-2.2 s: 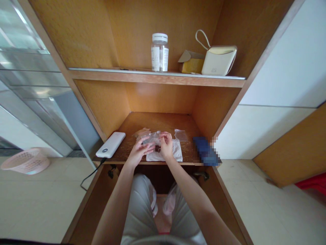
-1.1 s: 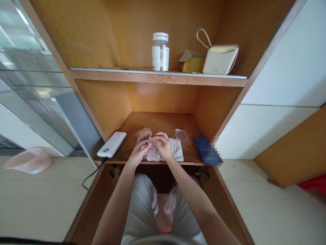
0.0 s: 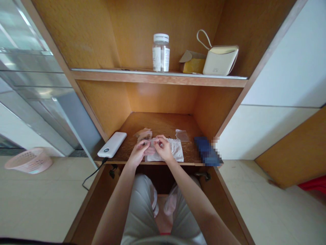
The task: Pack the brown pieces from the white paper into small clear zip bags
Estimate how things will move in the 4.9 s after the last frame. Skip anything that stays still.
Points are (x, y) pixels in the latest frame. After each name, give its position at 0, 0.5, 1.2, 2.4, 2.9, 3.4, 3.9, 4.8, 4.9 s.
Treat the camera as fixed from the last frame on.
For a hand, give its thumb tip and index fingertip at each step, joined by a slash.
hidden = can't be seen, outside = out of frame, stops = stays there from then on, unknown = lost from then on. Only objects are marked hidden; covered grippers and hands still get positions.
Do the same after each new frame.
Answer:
small clear zip bag: (151, 149) (151, 150) (151, 150) (151, 150) (152, 148) (153, 147) (153, 146) (156, 141) (156, 141)
right hand: (155, 143)/(154, 144) (155, 142)/(153, 144) (154, 144)/(154, 146) (154, 143)/(153, 145) (155, 141)/(154, 143) (157, 140)/(155, 143) (159, 139)/(156, 141) (163, 137)/(161, 134) (162, 137)/(163, 133)

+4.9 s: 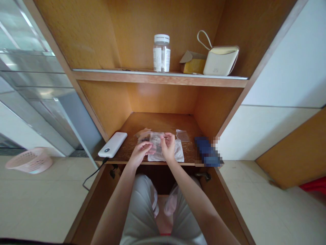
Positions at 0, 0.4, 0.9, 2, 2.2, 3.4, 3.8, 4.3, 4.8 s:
small clear zip bag: (156, 142) (160, 134) (173, 129) (180, 134) stops
small clear zip bag: (143, 134) (143, 134) (143, 134) (143, 134) (143, 134) (143, 134) (138, 124) (141, 135) (145, 142)
left hand: (153, 146)/(153, 145) (151, 143)/(152, 144) (154, 146)/(155, 149) (155, 146)/(155, 148) (154, 145)/(155, 148) (139, 138)/(141, 136) (131, 123)/(130, 123) (133, 132)/(132, 134) (137, 138)/(136, 139)
right hand: (162, 137)/(164, 133) (163, 137)/(163, 132) (177, 130)/(175, 127) (178, 135)/(181, 129) (178, 136)/(179, 130) (179, 135)/(179, 130) (179, 135)/(179, 130) (180, 134)/(179, 130) (169, 132)/(166, 132)

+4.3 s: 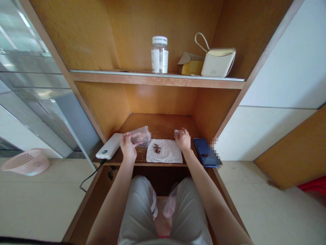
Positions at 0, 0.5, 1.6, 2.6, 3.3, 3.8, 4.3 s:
small clear zip bag: (140, 136) (143, 143) (144, 145) (145, 145) stops
left hand: (132, 133)/(130, 135) (136, 139)/(135, 141) (136, 139)/(135, 141) (142, 143)/(141, 141) (148, 148)/(148, 150) stops
right hand: (178, 135)/(178, 131) (168, 133)/(165, 133) (152, 145)/(153, 148) (152, 144)/(154, 146) (150, 148)/(150, 151) (157, 144)/(157, 145) (154, 146)/(152, 149)

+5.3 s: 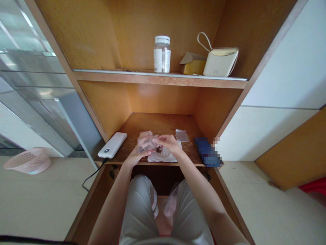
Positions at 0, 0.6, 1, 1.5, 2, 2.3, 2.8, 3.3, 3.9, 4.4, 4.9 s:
small clear zip bag: (148, 144) (147, 143) (147, 143) (150, 144) (152, 143) (152, 143) (150, 142) (154, 142) (154, 142) (155, 148) (152, 149)
left hand: (151, 152)/(151, 137) (148, 147)/(147, 138) (148, 147)/(147, 138) (151, 148)/(150, 139) (155, 149)/(153, 140) (155, 149)/(152, 140) (154, 145)/(150, 136) (152, 147)/(151, 140) (155, 151)/(153, 142) (152, 147)/(153, 143) (151, 145)/(151, 145)
right hand: (154, 140)/(155, 143) (164, 132)/(162, 132) (164, 134)/(159, 132) (165, 135)/(159, 134) (164, 135)/(156, 136) (164, 135)/(156, 136) (162, 137)/(159, 139) (164, 137)/(162, 138) (165, 136)/(162, 137) (163, 139)/(161, 140) (158, 140)/(157, 137)

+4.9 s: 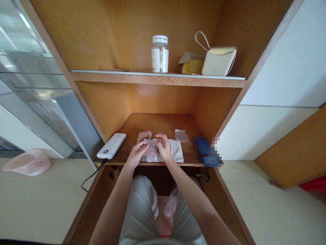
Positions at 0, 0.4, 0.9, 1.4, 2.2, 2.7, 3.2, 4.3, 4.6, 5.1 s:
small clear zip bag: (151, 150) (151, 149) (151, 150) (151, 149) (150, 149) (149, 152) (149, 153) (149, 150) (153, 142) (151, 139)
right hand: (157, 140)/(156, 137) (154, 143)/(153, 144) (154, 142)/(152, 144) (155, 141)/(152, 145) (157, 141)/(154, 145) (153, 144)/(152, 145) (152, 146)/(152, 147) (153, 143)/(153, 144) (161, 138)/(161, 139) (156, 141)/(154, 142)

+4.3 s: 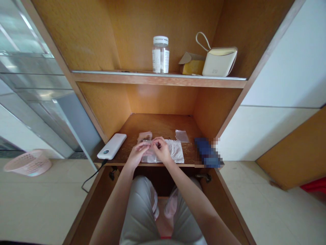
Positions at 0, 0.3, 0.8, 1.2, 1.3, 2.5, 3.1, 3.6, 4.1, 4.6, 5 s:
small clear zip bag: (149, 150) (154, 142) (152, 139) (159, 132) (161, 131) (181, 135) stops
right hand: (154, 143)/(153, 145) (162, 138)/(161, 139) (157, 142)/(155, 143) (164, 137)/(164, 132) (166, 136)/(166, 131) (181, 134)/(185, 129) (175, 137)/(179, 129) (176, 136)/(178, 129) (175, 134)/(177, 129) (172, 140)/(172, 132) (172, 140)/(173, 132)

